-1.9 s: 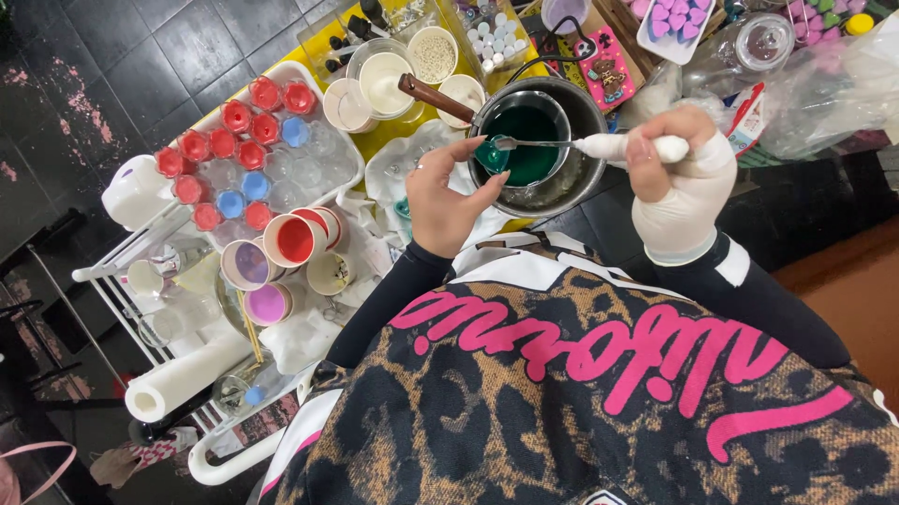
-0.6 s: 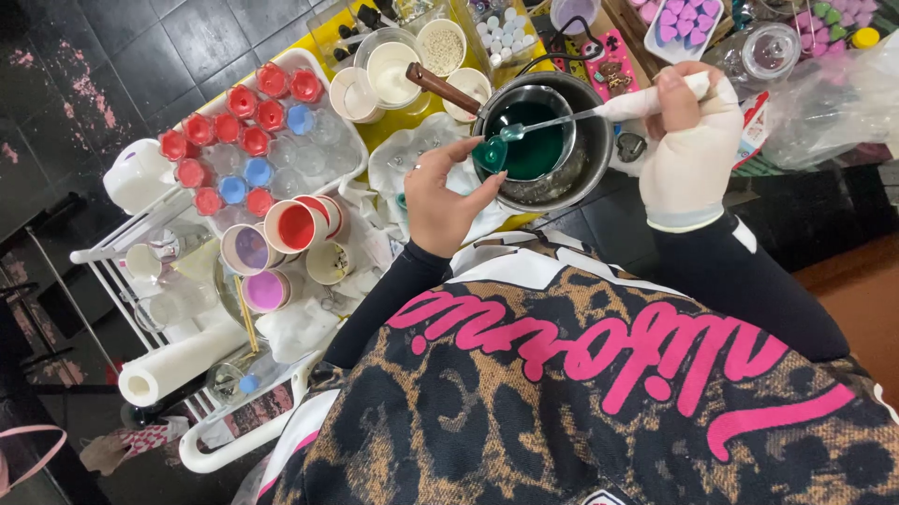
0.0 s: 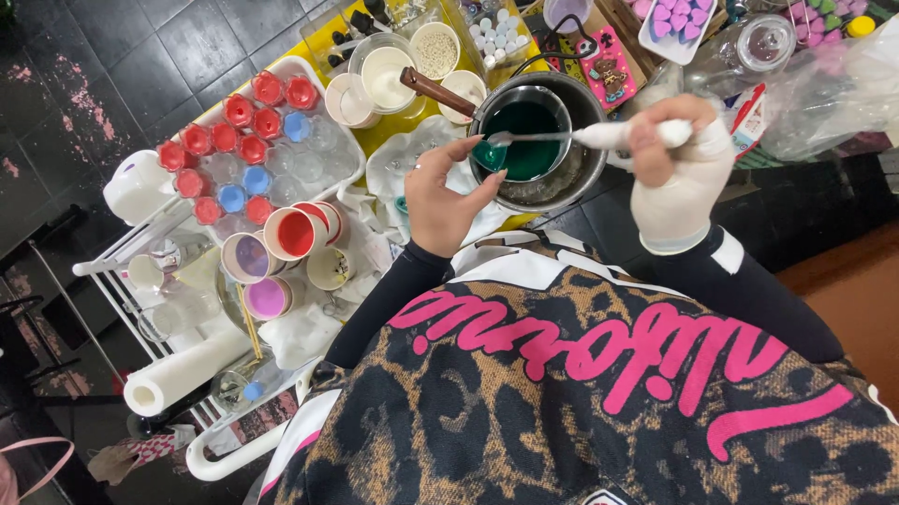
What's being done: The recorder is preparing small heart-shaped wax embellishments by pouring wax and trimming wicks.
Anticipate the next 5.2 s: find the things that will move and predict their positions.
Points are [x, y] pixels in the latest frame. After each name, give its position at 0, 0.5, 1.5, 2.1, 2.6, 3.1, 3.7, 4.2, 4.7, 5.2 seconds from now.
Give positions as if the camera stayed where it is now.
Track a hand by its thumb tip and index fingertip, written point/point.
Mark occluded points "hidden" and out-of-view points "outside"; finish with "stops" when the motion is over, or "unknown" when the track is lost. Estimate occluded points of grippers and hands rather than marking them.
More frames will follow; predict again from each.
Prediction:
metal spoon with white wrapped handle: [587, 136] [580, 115] [588, 132] [597, 106] [574, 120] [589, 126] [606, 119] [573, 116] [598, 108] [579, 149]
right hand: [642, 129]/[651, 122] [614, 95]/[618, 93] [646, 115]/[647, 117] [632, 92]/[634, 95] [623, 93]/[620, 97] [655, 101]/[651, 104] [660, 114]/[667, 111] [610, 89]/[613, 87] [659, 80]/[658, 84] [620, 143]/[630, 139]

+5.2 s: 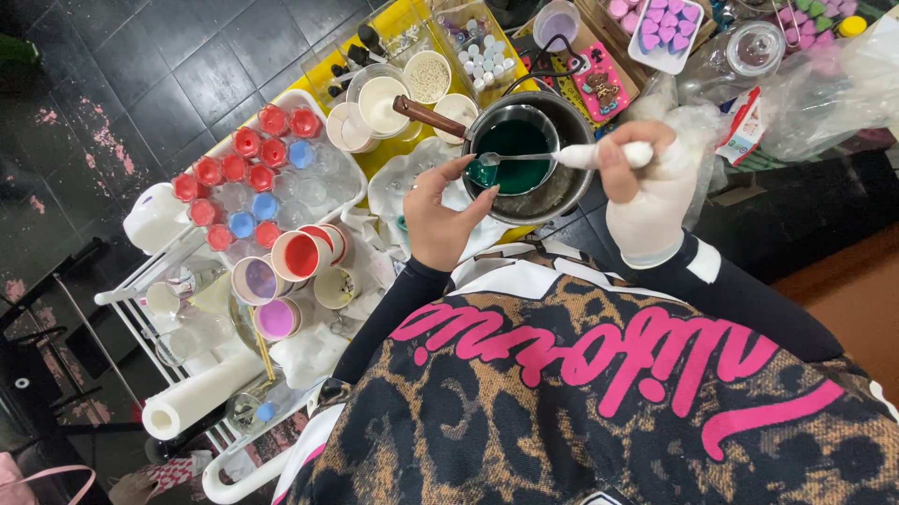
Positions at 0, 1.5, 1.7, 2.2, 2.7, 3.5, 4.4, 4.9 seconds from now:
metal spoon with white wrapped handle: [566, 156] [585, 129] [577, 142] [589, 142] [569, 132] [589, 136] [576, 129] [584, 123]
right hand: [605, 148]/[614, 143] [648, 98]/[646, 97] [633, 117]/[633, 119] [642, 136]/[648, 136] [604, 106]/[605, 106] [647, 107]/[647, 106] [605, 113]/[611, 110] [642, 94]/[640, 97]

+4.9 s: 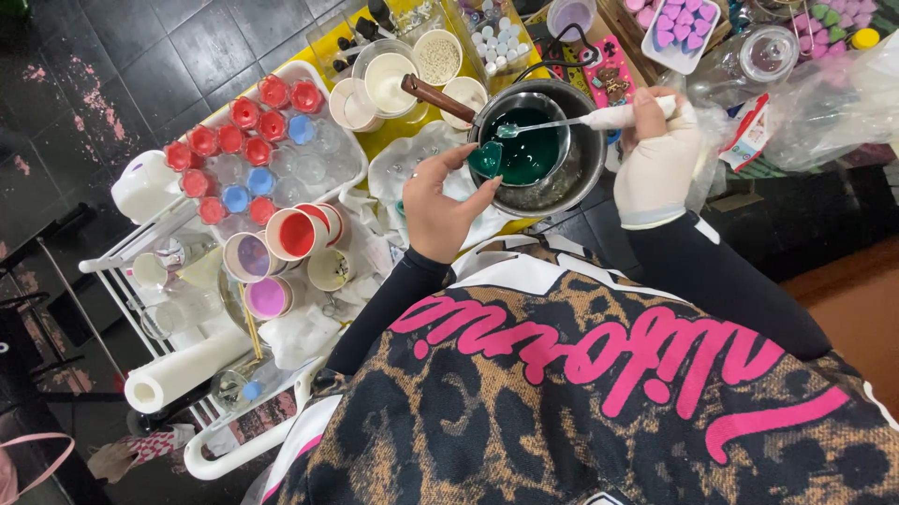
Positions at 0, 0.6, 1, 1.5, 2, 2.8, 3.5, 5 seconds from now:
metal spoon with white wrapped handle: [586, 119] [587, 145] [608, 135] [581, 124] [599, 114] [599, 142] [585, 119] [614, 113]
right hand: [647, 93]/[644, 95] [637, 137]/[643, 130] [667, 131]/[673, 128] [621, 97]/[621, 99] [663, 87]/[660, 91] [654, 140]/[656, 147] [632, 92]/[632, 91] [666, 96]/[669, 92]

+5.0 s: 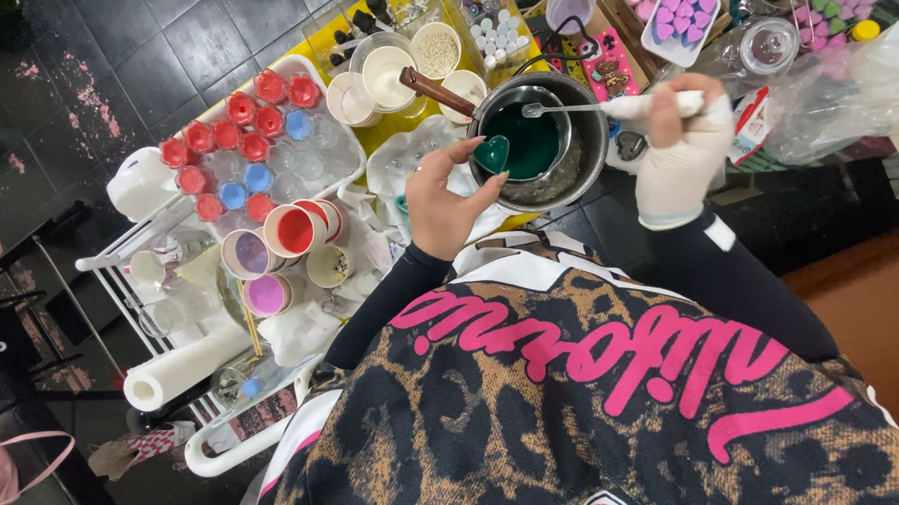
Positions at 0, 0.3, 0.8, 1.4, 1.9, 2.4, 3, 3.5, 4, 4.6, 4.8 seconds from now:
metal spoon with white wrapped handle: [611, 107] [582, 115] [595, 105] [595, 141] [602, 114] [577, 112] [603, 117] [592, 145] [608, 107] [586, 114] [600, 110]
right hand: [664, 89]/[666, 86] [616, 92]/[618, 90] [657, 79]/[658, 80] [647, 134]/[657, 130] [640, 107]/[648, 105] [625, 85]/[623, 83] [670, 89]/[671, 89] [639, 143]/[647, 150] [656, 91]/[659, 95] [637, 87]/[635, 88] [663, 85]/[664, 86]

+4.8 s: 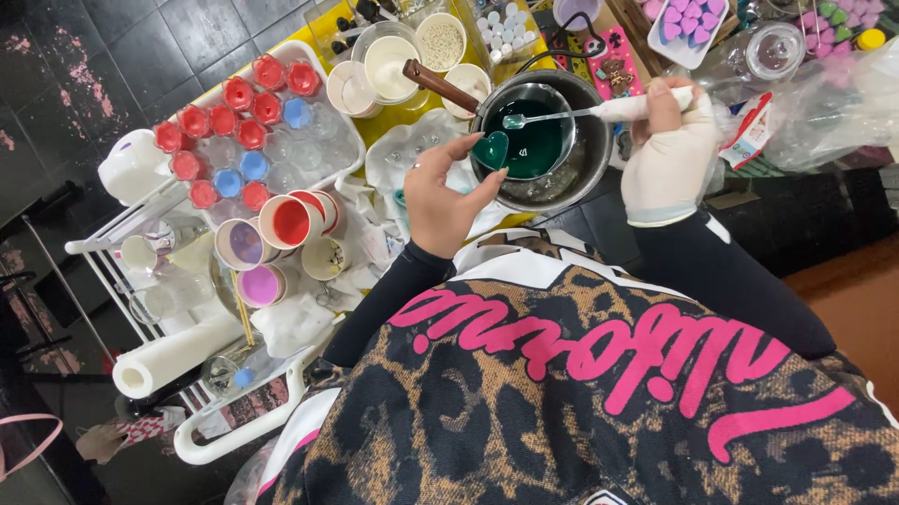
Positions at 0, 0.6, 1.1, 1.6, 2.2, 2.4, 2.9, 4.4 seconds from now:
metal spoon with white wrapped handle: [598, 111] [594, 141] [604, 155] [602, 116] [573, 117] [585, 111] [596, 125] [582, 103]
right hand: [662, 87]/[663, 89] [649, 134]/[656, 137] [659, 165]/[675, 163] [648, 104]/[654, 100] [621, 92]/[621, 87] [642, 83]/[641, 86] [669, 98]/[667, 105] [626, 101]/[630, 89]

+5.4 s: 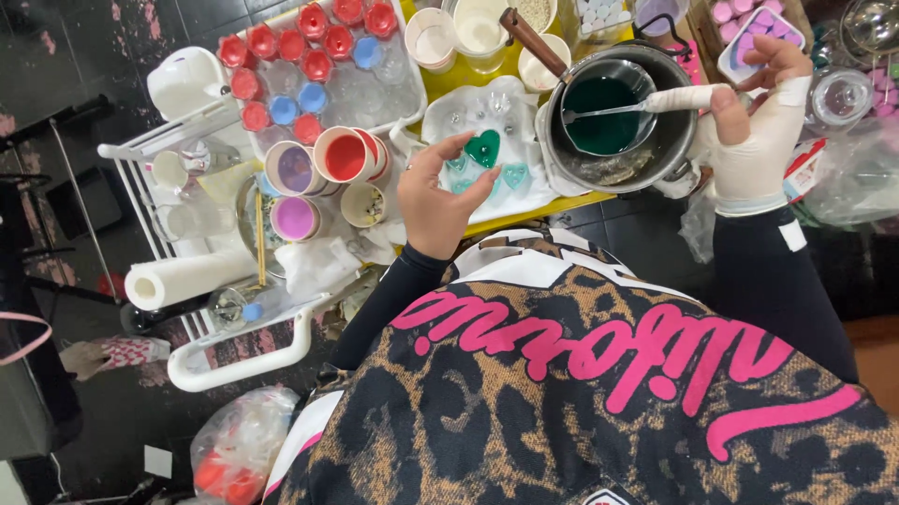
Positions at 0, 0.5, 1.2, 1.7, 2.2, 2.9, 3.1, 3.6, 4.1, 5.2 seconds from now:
small heart mold with green wax: [483, 149] [467, 168] [451, 185] [454, 177] [491, 186] [518, 196] [522, 197] [522, 196] [515, 188] [498, 144]
left hand: [493, 172]/[467, 135] [475, 194]/[453, 155] [455, 213]/[437, 171] [460, 210]/[433, 154] [452, 140]/[454, 131] [460, 132]/[464, 117] [488, 130]/[497, 128] [497, 139]/[514, 124] [492, 132]/[511, 110] [435, 208]/[441, 184]
right hand: [714, 101]/[757, 53] [554, 196]/[579, 177] [439, 208]/[451, 154] [446, 195]/[458, 151] [482, 204]/[503, 163] [507, 210]/[530, 178] [511, 211]/[532, 179] [510, 212]/[531, 180] [506, 204]/[525, 177] [492, 153]/[504, 138]

